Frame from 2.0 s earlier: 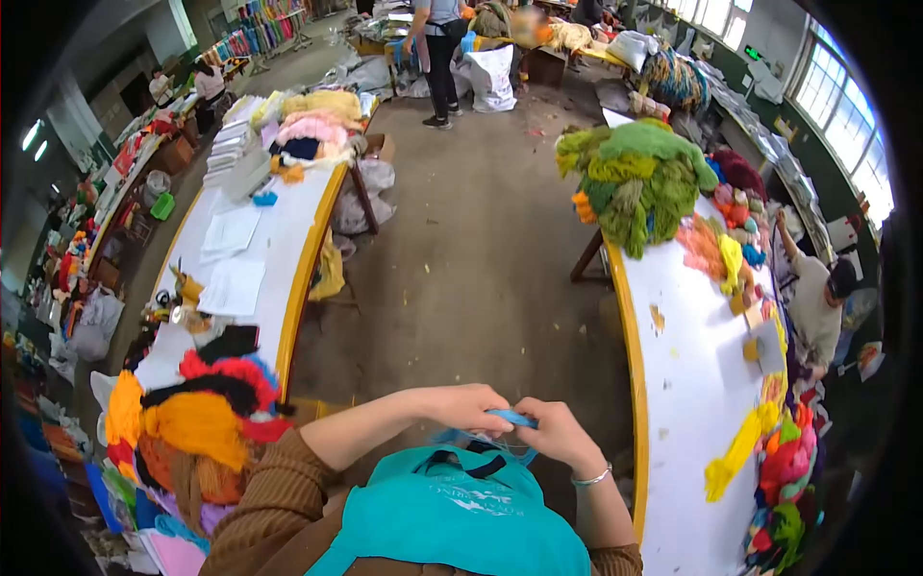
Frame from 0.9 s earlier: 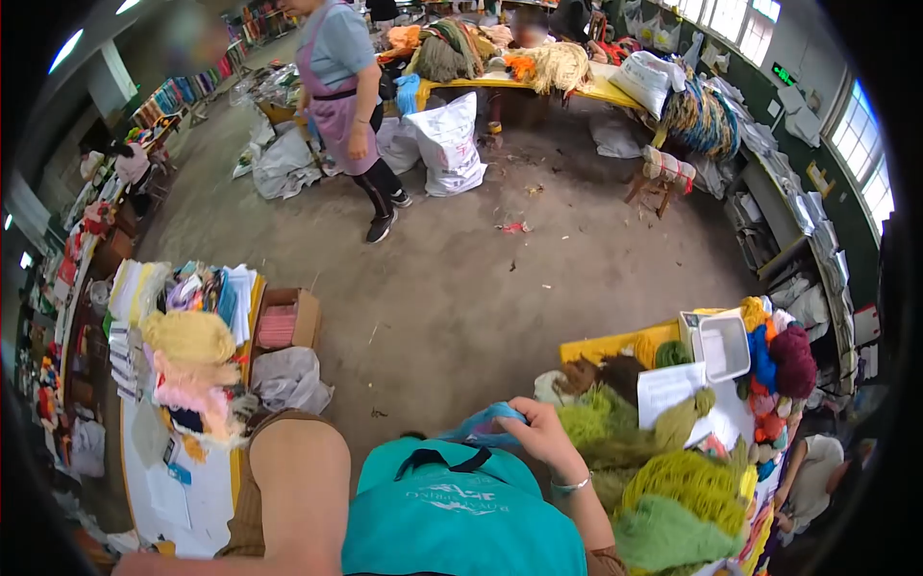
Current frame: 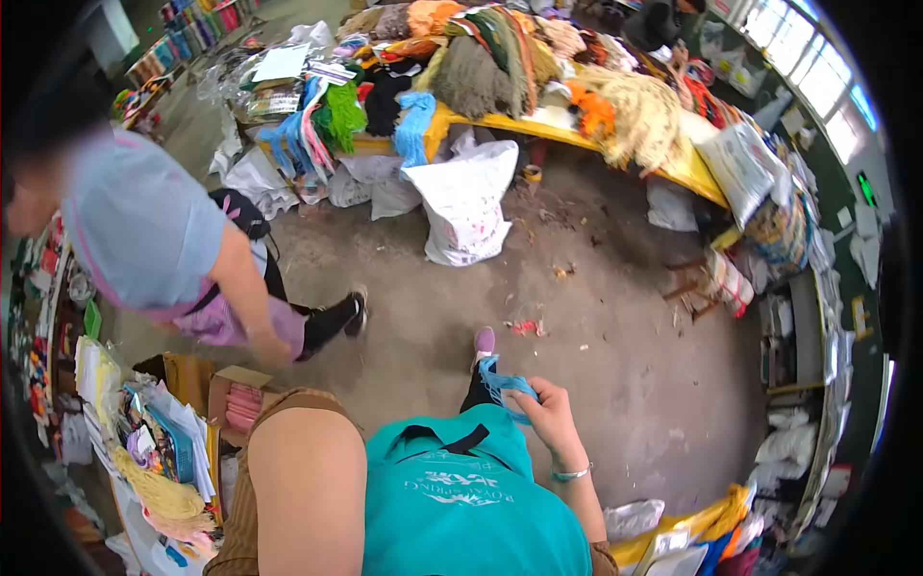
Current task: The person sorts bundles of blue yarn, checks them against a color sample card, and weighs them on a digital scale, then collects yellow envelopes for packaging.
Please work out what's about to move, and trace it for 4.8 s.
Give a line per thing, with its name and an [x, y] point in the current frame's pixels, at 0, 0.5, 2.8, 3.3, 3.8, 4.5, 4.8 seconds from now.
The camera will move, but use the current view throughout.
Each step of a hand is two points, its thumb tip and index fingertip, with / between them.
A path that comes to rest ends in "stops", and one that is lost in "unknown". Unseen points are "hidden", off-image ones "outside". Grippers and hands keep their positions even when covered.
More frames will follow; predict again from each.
light blue yarn bundle: [505, 384] [434, 170] hidden hidden [270, 83] [272, 80] [269, 75]
right hand: [513, 394]/[515, 398] [432, 174]/[436, 178] unknown

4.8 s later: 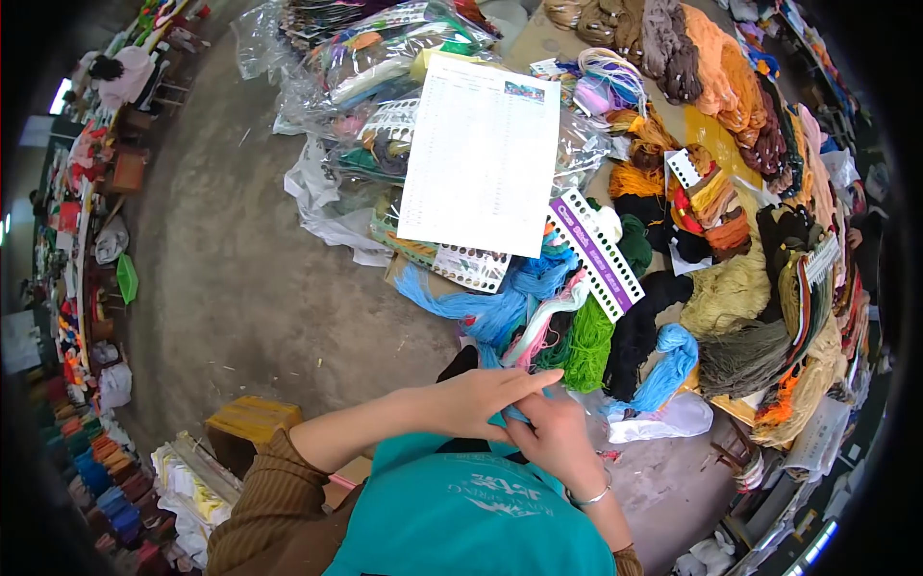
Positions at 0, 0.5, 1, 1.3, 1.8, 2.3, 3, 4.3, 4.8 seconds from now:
light blue yarn bundle: [508, 412] [517, 414] [517, 416] [533, 413] [606, 408] [643, 392] [639, 398] [647, 318] [583, 306]
white and purple color sample card with threads: [594, 253] [594, 253] [594, 253] [594, 253] [594, 253] [594, 253] [594, 253] [582, 267] [576, 266]
left hand: [515, 441]/[553, 376] [516, 436]/[500, 424] [507, 444]/[496, 420] [508, 434]/[492, 413] [556, 416]/[542, 405] [617, 425]/[600, 419] [616, 400]/[610, 402] [579, 303]/[579, 296] [563, 308]/[567, 299]
right hand: [514, 419]/[513, 409] [507, 437]/[506, 381] [504, 432]/[500, 411] [556, 434]/[557, 422] [663, 417]/[664, 410] [660, 416]/[673, 378] [605, 423]/[615, 370] [632, 316]/[630, 306] [577, 307]/[575, 300]

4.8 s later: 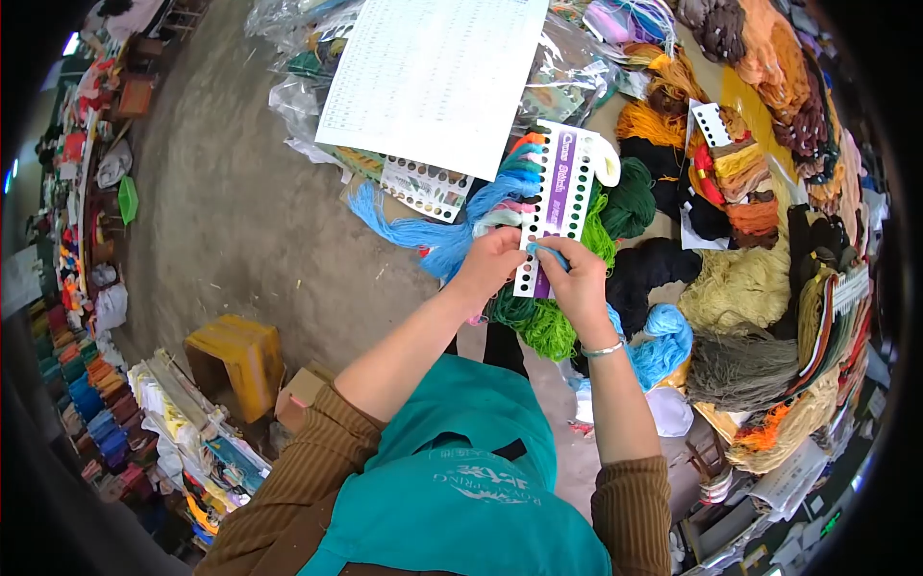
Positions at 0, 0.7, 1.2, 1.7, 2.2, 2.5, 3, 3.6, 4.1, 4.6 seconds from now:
light blue yarn bundle: [551, 255] [537, 258] [545, 257] [544, 278] [434, 363] [332, 426] [206, 454] [166, 474] [178, 470] [178, 460]
white and purple color sample card with threads: [555, 206] [556, 207] [558, 207] [550, 208] [545, 225] [545, 225] hidden hidden hidden hidden
left hand: [527, 253]/[535, 243] [514, 247]/[524, 242] [520, 247]/[524, 250] [499, 250]/[509, 256] [408, 347]/[432, 361] [334, 446]/[349, 442] [194, 466]/[187, 450] [157, 442]/[150, 440] [157, 451]/[157, 448] [166, 435]/[166, 433]
right hand: [542, 255]/[542, 245] [532, 259]/[533, 246] [533, 257]/[536, 248] [541, 292]/[557, 238] [455, 366]/[438, 345] [340, 414]/[328, 409] [204, 444]/[201, 425] [159, 472]/[163, 476] [162, 417]/[161, 415] [182, 438]/[178, 436]

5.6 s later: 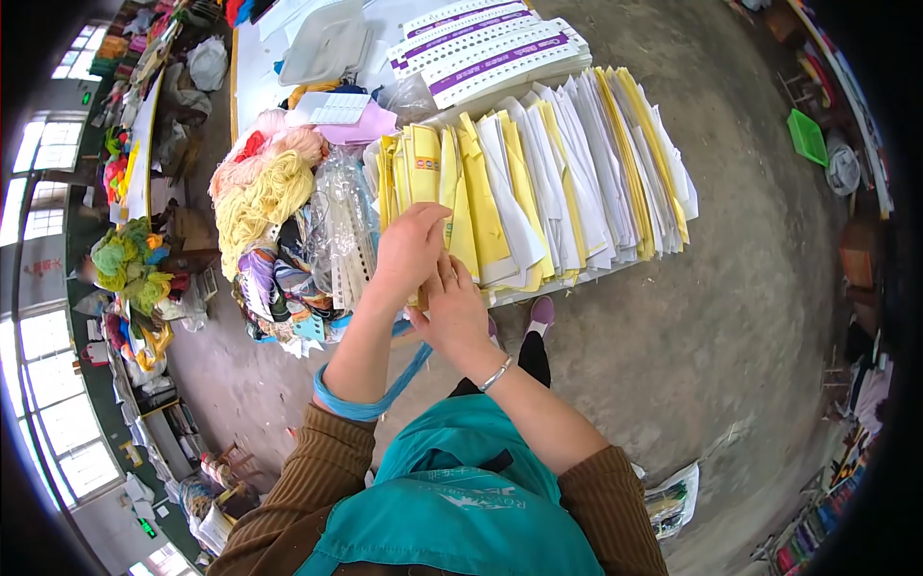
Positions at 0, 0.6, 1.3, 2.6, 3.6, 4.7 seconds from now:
bunch of yellow envelopes: [427, 190] [407, 211] [402, 215] [401, 209] [404, 216] [404, 216]
left hand: [436, 222]/[445, 212] [429, 236]/[434, 213] [402, 219]/[404, 193] [429, 235]/[437, 206] [404, 231]/[404, 190] [418, 235]/[422, 208]
right hand: [414, 308]/[433, 260] [474, 282]/[498, 242] [453, 285]/[467, 245] [409, 322]/[416, 278] [416, 309]/[428, 271] [447, 287]/[466, 248]

